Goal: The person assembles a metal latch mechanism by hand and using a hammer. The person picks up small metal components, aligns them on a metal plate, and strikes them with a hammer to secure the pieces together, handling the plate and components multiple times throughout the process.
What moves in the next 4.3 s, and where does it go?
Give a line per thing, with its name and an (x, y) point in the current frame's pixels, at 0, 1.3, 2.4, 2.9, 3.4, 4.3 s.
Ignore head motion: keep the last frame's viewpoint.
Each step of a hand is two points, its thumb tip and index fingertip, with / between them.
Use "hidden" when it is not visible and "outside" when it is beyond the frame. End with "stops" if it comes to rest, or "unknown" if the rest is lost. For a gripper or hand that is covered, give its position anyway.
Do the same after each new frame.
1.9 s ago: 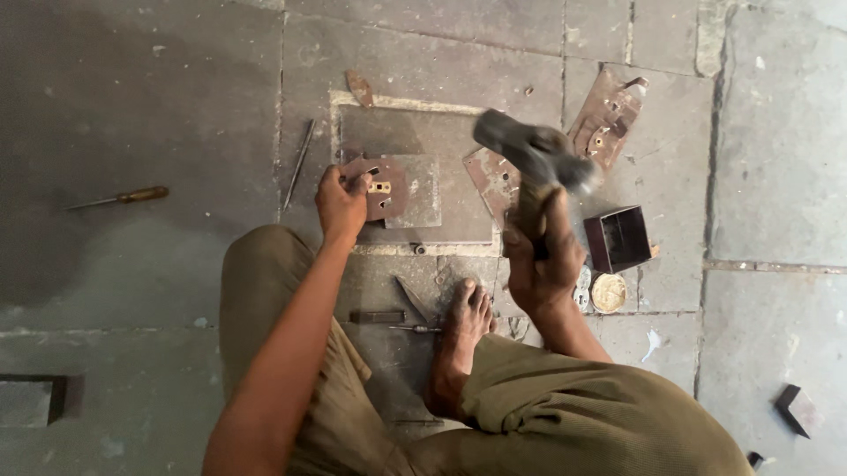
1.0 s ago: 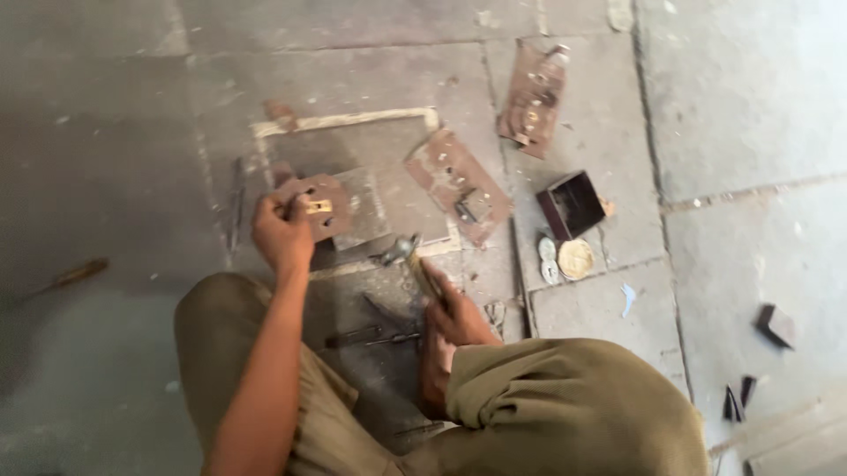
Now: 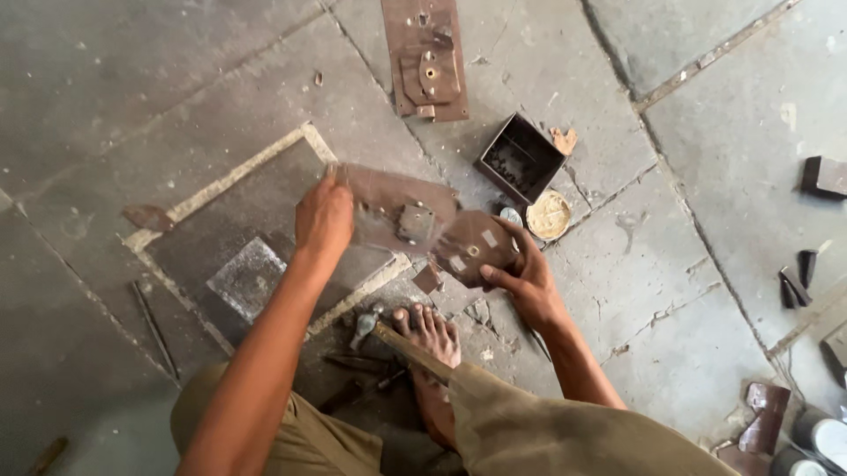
ball-peen hammer with wooden handle: (404, 346) (539, 244) (590, 256) (488, 250) (359, 252) (354, 250)
small rounded latch plate with slots and brass hole: (474, 250) (269, 282) (271, 281) (263, 283) (260, 283) (254, 285)
left hand: (348, 204)/(347, 204) (257, 288)/(246, 308) (261, 290)/(247, 308) (256, 291)/(240, 312) (255, 290)/(239, 307) (249, 290)/(233, 305)
right hand: (481, 271)/(495, 221) (447, 299)/(452, 283) (459, 281)/(452, 270) (410, 289)/(413, 285) (375, 295)/(382, 273) (370, 306)/(377, 291)

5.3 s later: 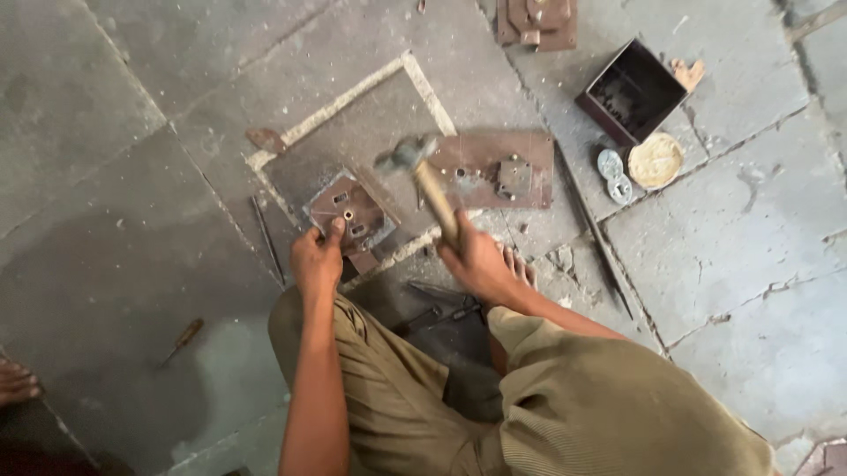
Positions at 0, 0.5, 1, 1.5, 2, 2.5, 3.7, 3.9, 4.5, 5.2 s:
ball-peen hammer with wooden handle: (433, 193) (433, 210) (435, 215) (438, 216) (446, 188) (683, 225) (444, 209) (598, 134) (549, 174) (466, 170)
small rounded latch plate with slots and brass hole: (348, 214) (354, 233) (339, 203) (343, 211) (346, 211) (349, 207) stops
left hand: (344, 222)/(331, 240) (349, 227)/(332, 229) (326, 191)/(282, 193) (310, 201)/(305, 206) (312, 203)/(316, 218) (315, 200)/(319, 219) (320, 194)/(322, 212) (318, 195)/(320, 213) (320, 195)/(322, 214) (322, 202)/(324, 220)
right hand: (445, 247)/(456, 229) (447, 254)/(460, 242) (449, 260)/(462, 247) (449, 259)/(464, 248) (463, 241)/(479, 231) (540, 222)/(554, 194) (465, 247)/(473, 240) (521, 207)/(528, 200) (474, 228)/(488, 209) (466, 241)/(479, 222)

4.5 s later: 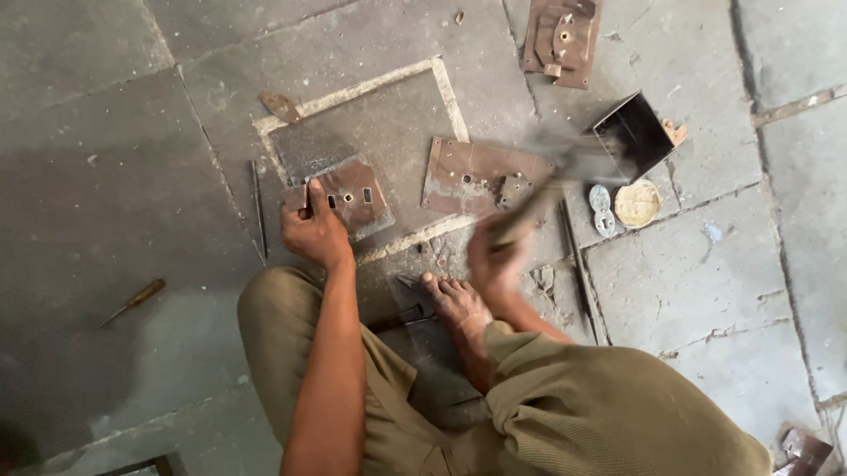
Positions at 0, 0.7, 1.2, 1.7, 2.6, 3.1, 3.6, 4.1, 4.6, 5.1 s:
ball-peen hammer with wooden handle: (543, 198) (461, 184) (435, 211) (460, 248) (459, 218) (752, 312) (726, 230) (674, 162) (561, 158) (585, 148)
small rounded latch plate with slots and brass hole: (347, 197) (347, 201) (345, 203) (330, 216) (346, 200) (350, 198) (350, 209) stops
left hand: (317, 182)/(314, 202) (317, 189)/(314, 208) (312, 181)/(310, 200) (332, 186)/(291, 161) (339, 198)/(311, 209) (344, 199)/(320, 214) (345, 205)/(320, 220) (338, 206)/(320, 224) stops
right hand: (466, 237)/(481, 222) (450, 251)/(465, 235) (444, 267)/(458, 246) (469, 298)/(481, 282) (473, 270)/(494, 263) (601, 270)/(601, 256) (578, 247)/(587, 246) (559, 227)/(566, 231) (512, 236)/(523, 229) (524, 224)/(533, 218)

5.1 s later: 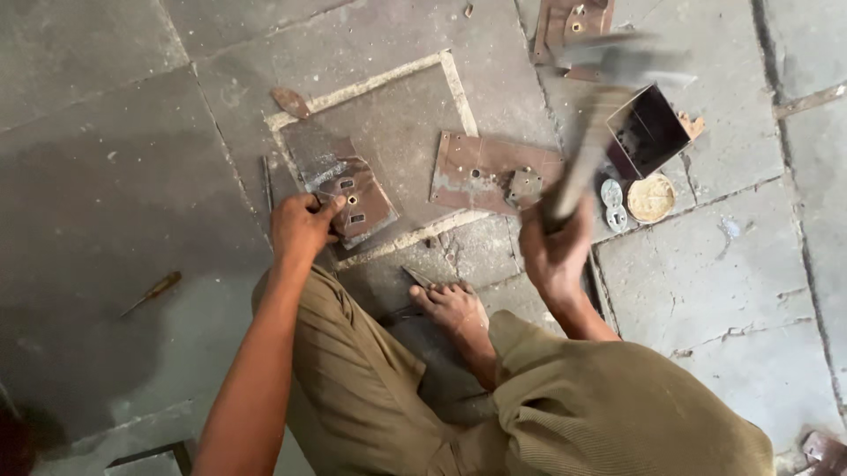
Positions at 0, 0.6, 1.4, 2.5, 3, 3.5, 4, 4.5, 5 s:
ball-peen hammer with wooden handle: (592, 136) (478, 170) (443, 223) (435, 205) (361, 229) (367, 243) (407, 270) (454, 289) (454, 289)
small rounded latch plate with slots and brass hole: (352, 200) (354, 202) (352, 200) (344, 204) (324, 215) (325, 210) (322, 214) (343, 176) (460, 224)
rectangular rusty base plate with square lock block: (494, 175) (494, 175) (494, 175) (494, 175) (494, 175) (494, 175) (494, 175) (485, 182) (482, 219)
left hand: (344, 202)/(329, 216) (345, 202)/(331, 220) (342, 199)/(327, 217) (326, 209)/(320, 225) (311, 219)/(298, 228) (317, 216)/(304, 223) (305, 213)/(292, 220) (321, 183)/(317, 182) (434, 224)/(433, 221)
right hand: (529, 215)/(538, 209) (460, 231)/(475, 217) (463, 271)/(477, 251) (454, 259)/(470, 240) (411, 257)/(389, 222) (426, 278)/(403, 249) (444, 310)/(428, 279) (499, 193)/(535, 177) (496, 200)/(493, 173)

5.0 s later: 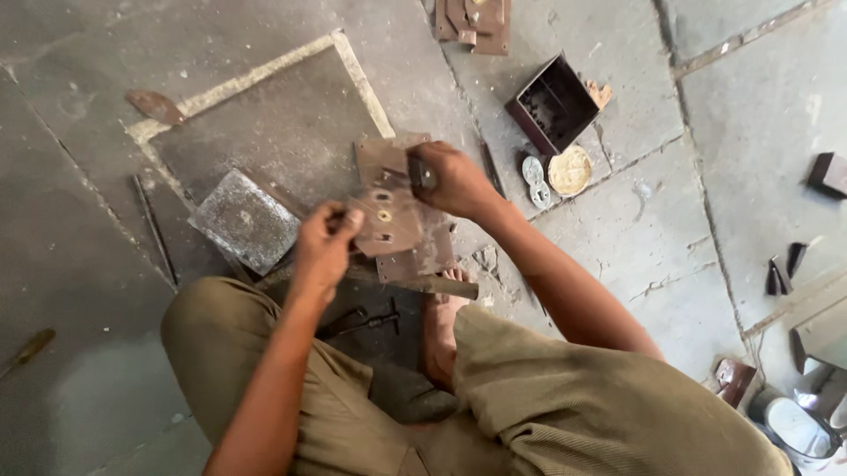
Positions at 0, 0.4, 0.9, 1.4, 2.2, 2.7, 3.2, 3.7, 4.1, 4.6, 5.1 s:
ball-peen hammer with wooden handle: (404, 280) (404, 280) (404, 280) (404, 280) (404, 280) (404, 280) (404, 280) (404, 280) (372, 305) (308, 209) (307, 207)
small rounded latch plate with slots and brass hole: (384, 216) (406, 236) (406, 232) (406, 235) (407, 241) (409, 241) (402, 244) (378, 237) (260, 221) stops
left hand: (356, 220)/(354, 216) (387, 228)/(368, 228) (389, 230)/(359, 220) (386, 226)/(368, 233) (390, 244)/(374, 234) (391, 241)/(375, 236) (376, 225)/(358, 229) (366, 233)/(350, 238) (246, 221)/(240, 236) (246, 228)/(235, 247) (245, 228)/(234, 249)
right hand: (417, 184)/(410, 155) (440, 213)/(447, 214) (427, 224)/(439, 205) (431, 230)/(444, 217) (427, 230)/(442, 242) (429, 229)/(440, 240) (431, 220)/(446, 194) (420, 236)/(431, 201) (430, 318)/(414, 289) (373, 261)/(352, 221) (369, 244)/(340, 211)

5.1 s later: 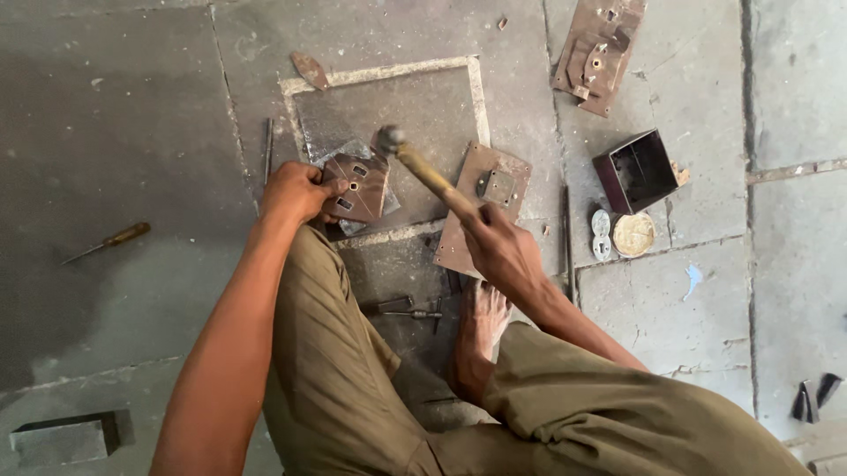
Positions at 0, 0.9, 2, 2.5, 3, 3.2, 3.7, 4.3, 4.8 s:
ball-peen hammer with wooden handle: (430, 178) (457, 314) stops
small rounded latch plate with slots and brass hole: (355, 186) (479, 243) stops
left hand: (346, 185)/(329, 200) (473, 234)/(450, 227) (465, 238)/(441, 231) (464, 242)/(443, 233) (466, 243)/(440, 238) (473, 241)/(441, 238) (461, 258)/(439, 231) (468, 255)/(441, 223) (465, 238)/(441, 231)
right hand: (463, 229)/(455, 191) (524, 242)/(530, 242) (502, 246)/(503, 249) (499, 244)/(504, 256) (498, 238)/(502, 253) (500, 243)/(504, 253) (501, 213)/(500, 190) (502, 215)/(503, 189) (511, 224)/(515, 201)

